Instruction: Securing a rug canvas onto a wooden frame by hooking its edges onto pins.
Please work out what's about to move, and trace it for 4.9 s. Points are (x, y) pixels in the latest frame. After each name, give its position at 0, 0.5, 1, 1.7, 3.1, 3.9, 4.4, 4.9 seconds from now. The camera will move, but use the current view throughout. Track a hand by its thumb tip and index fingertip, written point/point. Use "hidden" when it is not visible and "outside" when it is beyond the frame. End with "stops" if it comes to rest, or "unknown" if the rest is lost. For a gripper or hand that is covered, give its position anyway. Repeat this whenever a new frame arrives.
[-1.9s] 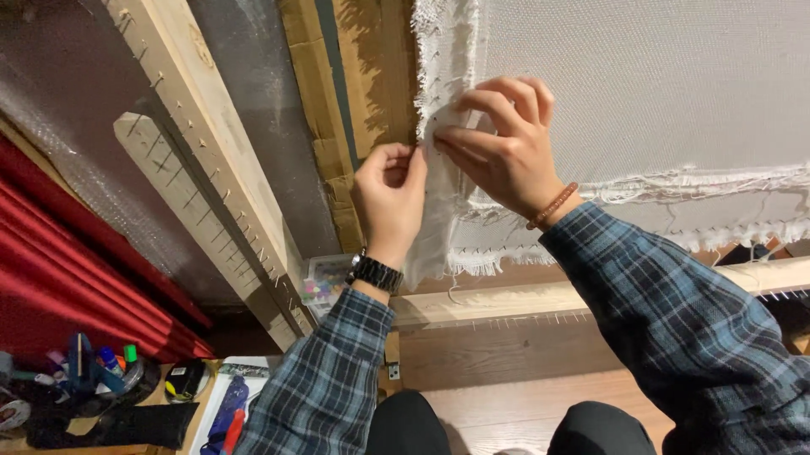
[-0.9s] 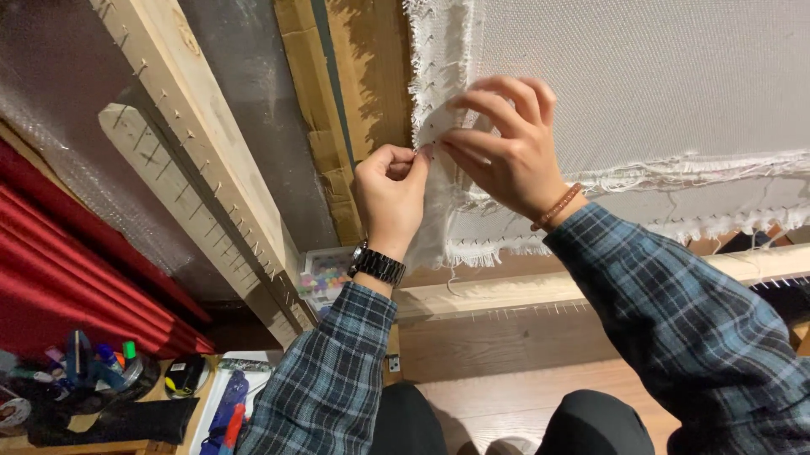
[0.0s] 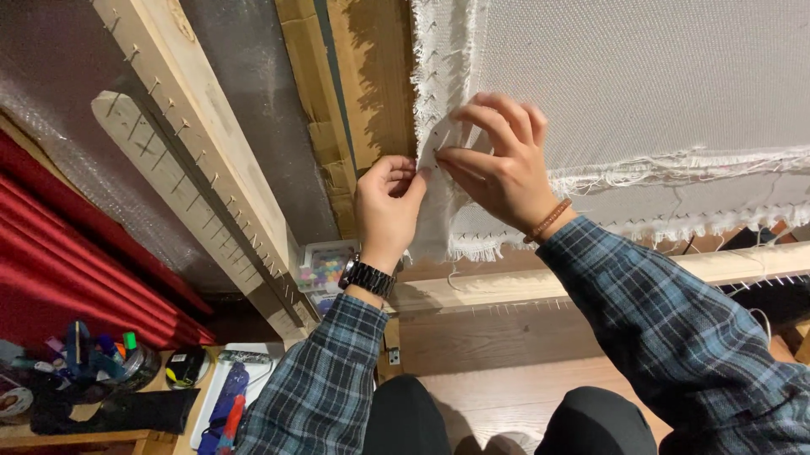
white frayed rug canvas: (611, 111) (612, 115) (609, 118) (605, 121) (602, 124) (601, 127) (598, 129) (589, 135)
left hand: (425, 171)/(417, 169) (430, 178)/(420, 174) (425, 180)/(414, 172) (429, 193)/(415, 181) (428, 190)/(422, 186) (432, 195)/(417, 188) (428, 192)/(418, 186) (430, 206)/(419, 192)
right hand: (442, 150)/(445, 155) (435, 161)/(443, 163) (442, 179)/(444, 181) (444, 191)/(443, 190) (449, 184)/(446, 182) (446, 190)/(447, 190) (445, 188)/(444, 188) (443, 196)/(443, 192)

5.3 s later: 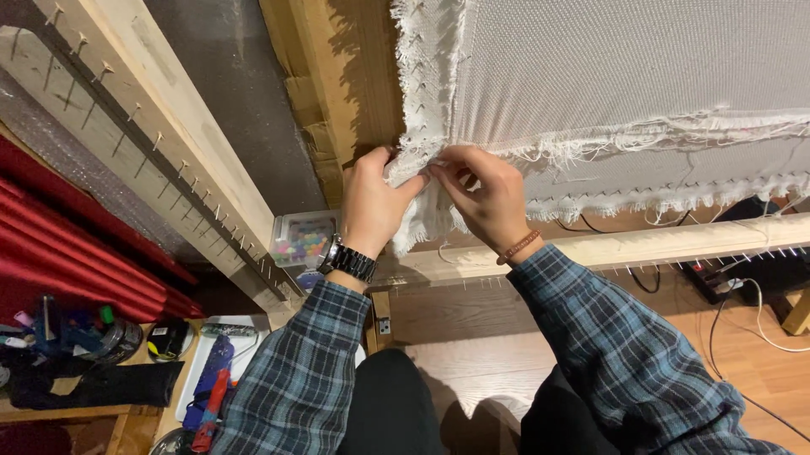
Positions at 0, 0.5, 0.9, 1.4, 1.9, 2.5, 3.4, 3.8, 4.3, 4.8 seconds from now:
white frayed rug canvas: (600, 95) (599, 96) (598, 97) (595, 97) (599, 99) (602, 101) (604, 103) (602, 104) (602, 105) (613, 108)
left hand: (423, 176)/(406, 172) (415, 177)/(400, 175) (420, 181)/(396, 168) (421, 185)/(399, 164) (421, 183)/(406, 137) (428, 186)/(436, 180) (430, 167)/(434, 169) stops
right hand: (432, 169)/(440, 159) (434, 180)/(435, 172) (425, 207)/(429, 195) (428, 202)/(422, 199) (453, 224)/(453, 227) (443, 216)/(455, 234) (437, 208)/(445, 229) (444, 221)/(441, 236) (449, 214)/(446, 229) (476, 237)/(470, 249)

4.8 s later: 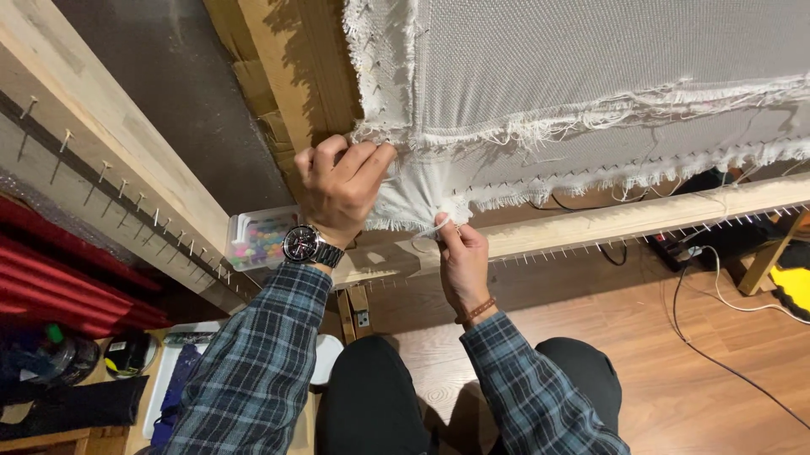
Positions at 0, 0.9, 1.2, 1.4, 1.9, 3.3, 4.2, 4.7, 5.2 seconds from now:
white frayed rug canvas: (572, 80) (572, 82) (575, 87) (578, 86) (578, 85) (568, 84) (562, 91) (569, 78) (553, 76)
left hand: (384, 151)/(388, 149) (388, 151)/(386, 145) (388, 152)/(387, 149) (386, 152)/(386, 148) (387, 153)/(388, 146) (386, 157)/(385, 159) (384, 109)/(380, 118) (383, 120)/(356, 106) (360, 121)/(357, 123)
right hand: (444, 220)/(438, 233) (457, 207)/(445, 212) (479, 232)/(463, 243) (486, 238)/(468, 250) (404, 204)/(401, 210) (390, 214)/(382, 230) (391, 215)/(384, 240) (393, 223)/(378, 240) (403, 232)/(385, 244)

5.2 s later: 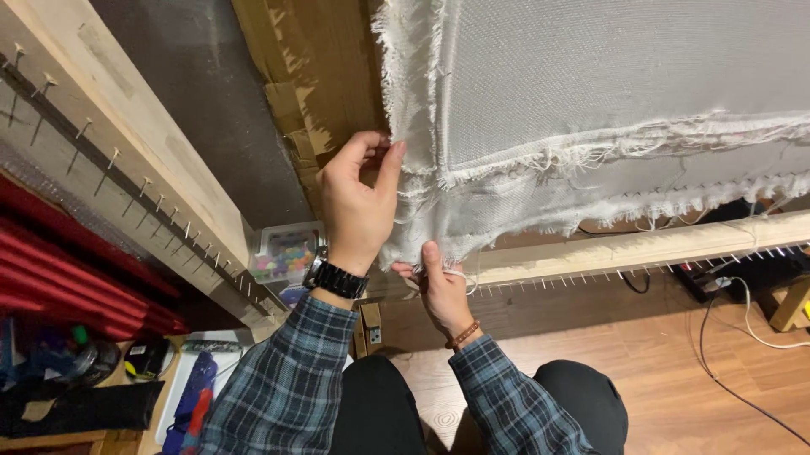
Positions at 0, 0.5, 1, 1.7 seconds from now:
white frayed rug canvas: (590, 104) (571, 106) stops
left hand: (398, 143)/(394, 145) (395, 144)/(390, 147) (405, 163)/(388, 158) (422, 208)/(369, 180)
right hand: (429, 251)/(410, 262) (425, 234)/(408, 247) (423, 224)/(408, 239) (427, 216)/(412, 247)

